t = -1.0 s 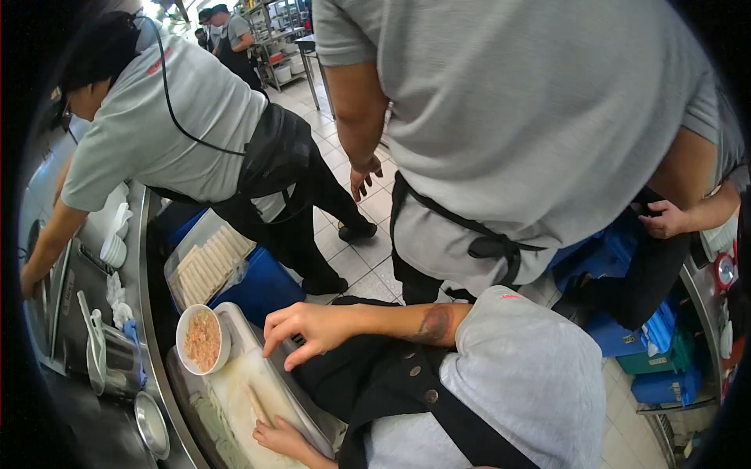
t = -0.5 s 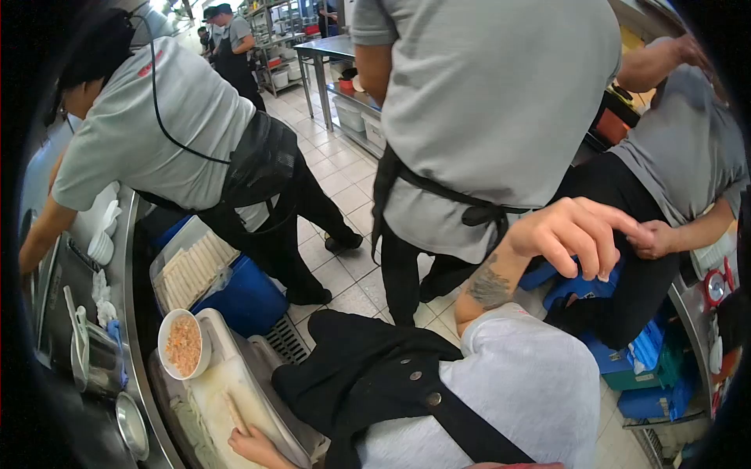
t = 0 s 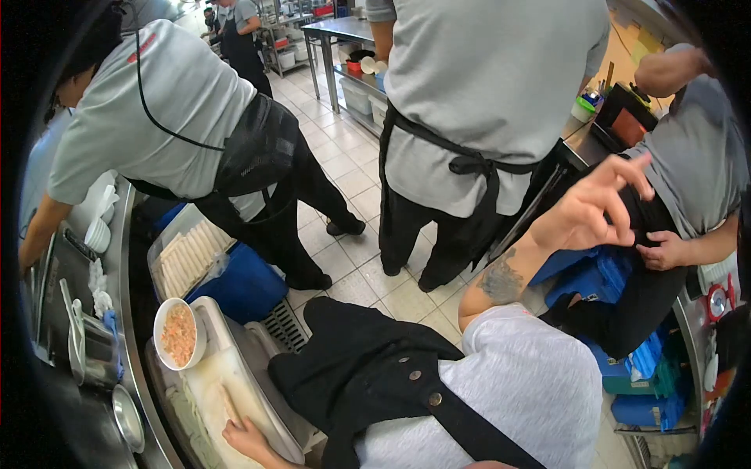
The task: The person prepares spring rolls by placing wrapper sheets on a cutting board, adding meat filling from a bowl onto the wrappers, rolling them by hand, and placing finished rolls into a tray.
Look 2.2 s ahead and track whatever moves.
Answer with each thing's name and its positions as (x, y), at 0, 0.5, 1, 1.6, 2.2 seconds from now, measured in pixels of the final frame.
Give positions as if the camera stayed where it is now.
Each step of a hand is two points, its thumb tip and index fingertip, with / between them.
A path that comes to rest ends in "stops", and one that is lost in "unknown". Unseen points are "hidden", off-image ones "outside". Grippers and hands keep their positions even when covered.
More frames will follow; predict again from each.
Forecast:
left hand: (244, 420)/(229, 422) (245, 420)/(230, 422) (248, 421)/(231, 422) (249, 442)/(223, 446) (258, 462)/(240, 463)
right hand: (643, 266)/(657, 266) (645, 262)/(652, 265) (646, 273)/(647, 279) (485, 238)/(465, 246) (337, 229)/(305, 277)

